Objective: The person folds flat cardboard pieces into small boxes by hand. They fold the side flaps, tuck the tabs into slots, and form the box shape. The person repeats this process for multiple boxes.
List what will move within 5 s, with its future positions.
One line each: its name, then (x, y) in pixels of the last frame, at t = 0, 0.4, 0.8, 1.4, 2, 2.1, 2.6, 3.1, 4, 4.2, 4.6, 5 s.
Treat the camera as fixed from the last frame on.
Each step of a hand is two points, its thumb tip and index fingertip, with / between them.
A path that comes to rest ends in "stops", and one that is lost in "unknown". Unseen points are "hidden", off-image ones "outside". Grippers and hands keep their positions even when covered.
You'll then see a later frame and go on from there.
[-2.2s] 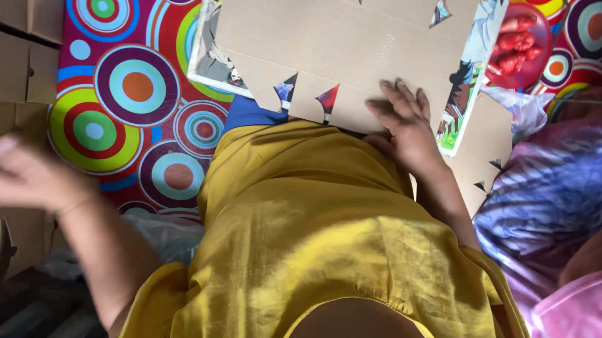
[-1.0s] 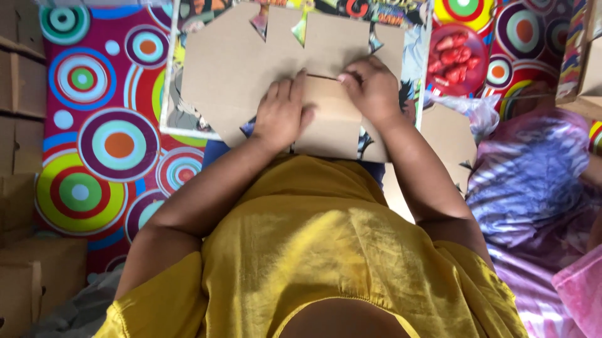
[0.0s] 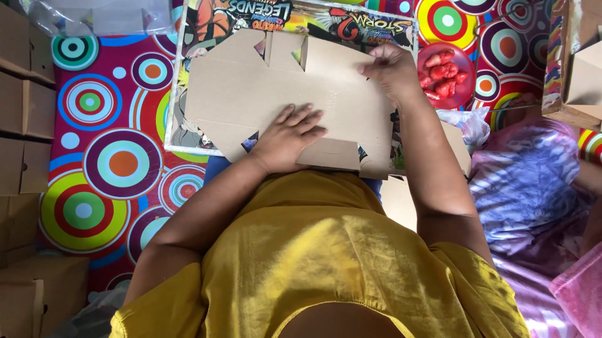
brown cardboard box blank: (290, 99) (291, 101) (293, 98) (296, 101) (295, 99) (297, 99) (296, 98) (297, 99) (297, 99) (288, 98) (284, 99) (276, 100)
left hand: (312, 167)/(326, 131) (311, 164)/(325, 133) (314, 160)/(321, 116) (297, 151)/(327, 132) (305, 150)/(326, 133) (305, 149)/(325, 132) (314, 143)/(323, 134) (308, 145)/(327, 136) (309, 178)/(328, 142) (323, 130)/(333, 107) (356, 110)/(354, 79) (346, 134)/(349, 117)
right hand: (357, 67)/(368, 57) (348, 104)/(332, 86) (348, 112)/(336, 88) (387, 83)/(395, 75) (401, 100)/(381, 96) (407, 107)/(397, 92) (383, 138)/(389, 133) (381, 128)/(401, 117) (386, 112)/(400, 87) (386, 120)/(392, 98) (383, 120)/(386, 101) (349, 135)/(349, 103)

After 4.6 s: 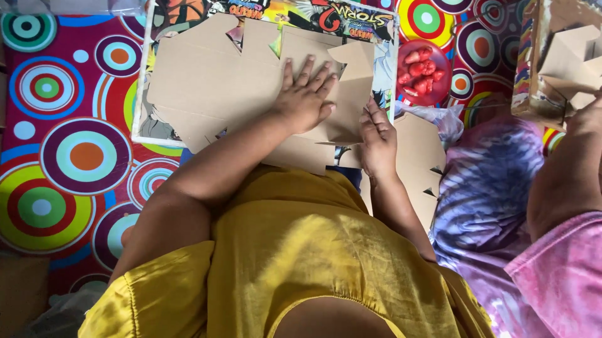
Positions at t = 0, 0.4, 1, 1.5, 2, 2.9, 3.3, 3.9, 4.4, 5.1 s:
brown cardboard box blank: (263, 92) (254, 93) (251, 95) (255, 88) (266, 94) (272, 98) (274, 98) (273, 106) (266, 104) (271, 111)
left hand: (337, 106)/(335, 74) (326, 130)/(330, 113) (309, 200)/(326, 192) (297, 194)/(324, 183) (236, 176)/(246, 129) (252, 106)/(248, 107) (264, 111)/(250, 100) (278, 169)/(264, 160) (270, 174)/(264, 116) (214, 86)/(182, 51)
right hand: (364, 117)/(366, 98) (330, 132)/(330, 99) (289, 152)/(307, 111) (333, 87)/(356, 56) (330, 140)/(337, 116) (331, 155)/(323, 155) (320, 151)/(309, 126) (261, 86)/(259, 36) (267, 74)/(269, 71) (277, 70)/(272, 64)

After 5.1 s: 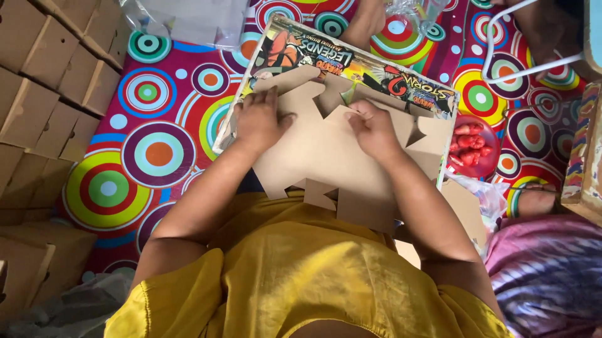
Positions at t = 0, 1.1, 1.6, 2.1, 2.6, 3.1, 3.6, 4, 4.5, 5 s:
brown cardboard box blank: (334, 150) (328, 152) (335, 149) (336, 152) (339, 151) (344, 158) (346, 158) (345, 157) (348, 156) (358, 156)
left hand: (291, 120)/(273, 87) (268, 140)/(292, 128) (274, 179)/(286, 174) (284, 156)/(269, 136) (263, 132)/(255, 132) (256, 129)/(253, 133) (257, 117)/(256, 117) (268, 123)/(269, 121) (269, 128)/(272, 126) (294, 157)/(291, 138)
right hand: (349, 118)/(346, 112) (351, 113)/(350, 109) (354, 113)/(352, 108) (351, 113)/(351, 108) (361, 112)/(359, 112) (353, 116)/(348, 114) (353, 115)/(348, 113) (352, 115)/(348, 113) (351, 115)/(347, 113) (388, 154)/(387, 134)

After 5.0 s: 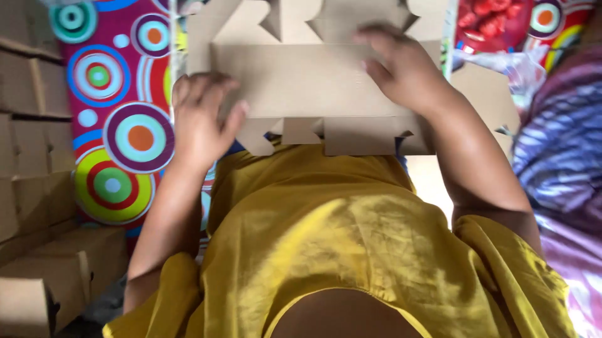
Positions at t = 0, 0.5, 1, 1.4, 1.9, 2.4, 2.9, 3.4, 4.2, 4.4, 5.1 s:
brown cardboard box blank: (325, 80) (326, 73) (331, 71) (325, 81) (319, 89) (325, 92) (325, 110) (323, 107) outside outside (339, 7)
left hand: (247, 107)/(237, 84) (322, 155)/(339, 131) (347, 153)/(373, 112) (339, 96)/(349, 91) (360, 97)/(363, 103) (370, 104)/(379, 99) (370, 108)/(377, 106) (369, 116)/(372, 114) outside outside (344, 52)/(352, 36)
right hand: (364, 63)/(357, 36) (433, 143)/(431, 126) (456, 87)/(455, 91) (455, 82)/(451, 86) (403, 87)/(405, 84) (399, 91)/(398, 91) (401, 101)/(406, 97) (386, 121)/(383, 122) (327, 122)/(362, 95) (359, 118)/(361, 110) (373, 58)/(368, 57)

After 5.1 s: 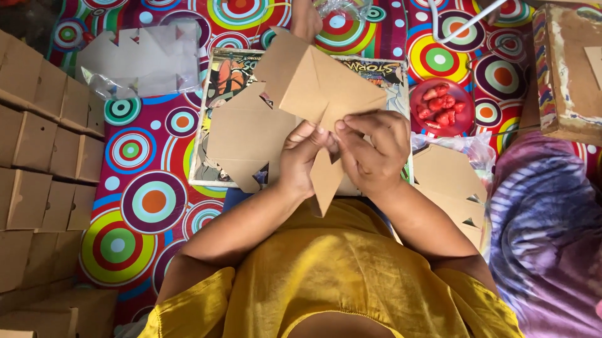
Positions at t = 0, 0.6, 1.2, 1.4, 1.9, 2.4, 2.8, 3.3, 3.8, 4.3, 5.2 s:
brown cardboard box blank: (320, 103) (357, 140) (383, 178) (365, 179) (339, 169) (319, 168) (315, 169) (321, 177) (319, 179) (313, 182) (312, 185)
left hand: (326, 130)/(331, 121) (332, 204)/(338, 159) (306, 243)/(329, 210) (301, 233)/(293, 229) (319, 208)/(308, 205) (288, 166)/(287, 178) (300, 170)/(300, 178) (312, 192)/(314, 201) (290, 187)/(305, 181) (295, 189)/(303, 178) (316, 189)/(323, 192)
right hand: (340, 131)/(337, 130) (404, 94)/(398, 90) (368, 165)/(372, 161) (378, 133)/(346, 157) (365, 156)/(363, 142) (367, 145)/(368, 142) (358, 157)/(365, 151) (341, 170)/(350, 164) (350, 179)/(356, 173) (334, 184)/(339, 179) (324, 178)/(328, 177)

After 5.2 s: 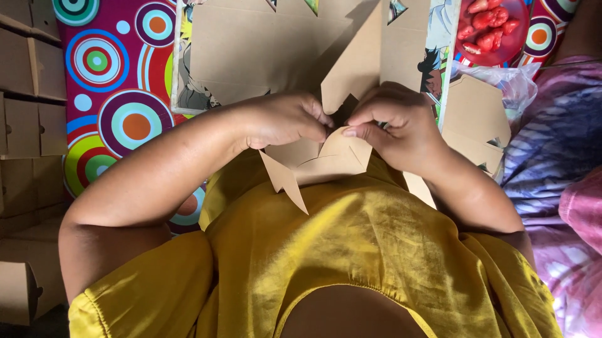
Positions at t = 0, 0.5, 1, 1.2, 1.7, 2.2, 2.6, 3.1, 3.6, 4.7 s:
brown cardboard box blank: (325, 131) (317, 134) (321, 126) (304, 61) (286, 28) (291, 30) (309, 33) (317, 29) (328, 29) (336, 81)
left hand: (327, 135)/(335, 138) (325, 136)/(334, 138) (333, 139)/(343, 136) (294, 50)/(315, 36) (305, 39)/(300, 3) (312, 48)/(313, 19) (317, 53)/(319, 52) (330, 63)/(319, 58) (379, 125)/(394, 95) (287, 92)/(285, 68)
right hand: (342, 125)/(348, 125) (330, 136)/(331, 136) (342, 139)/(333, 133) (354, 160)/(372, 132) (338, 108)/(333, 91) (352, 101)/(343, 93) (350, 98)/(337, 96) (350, 68)/(347, 71) (411, 52)/(403, 34) (388, 63)/(403, 86)

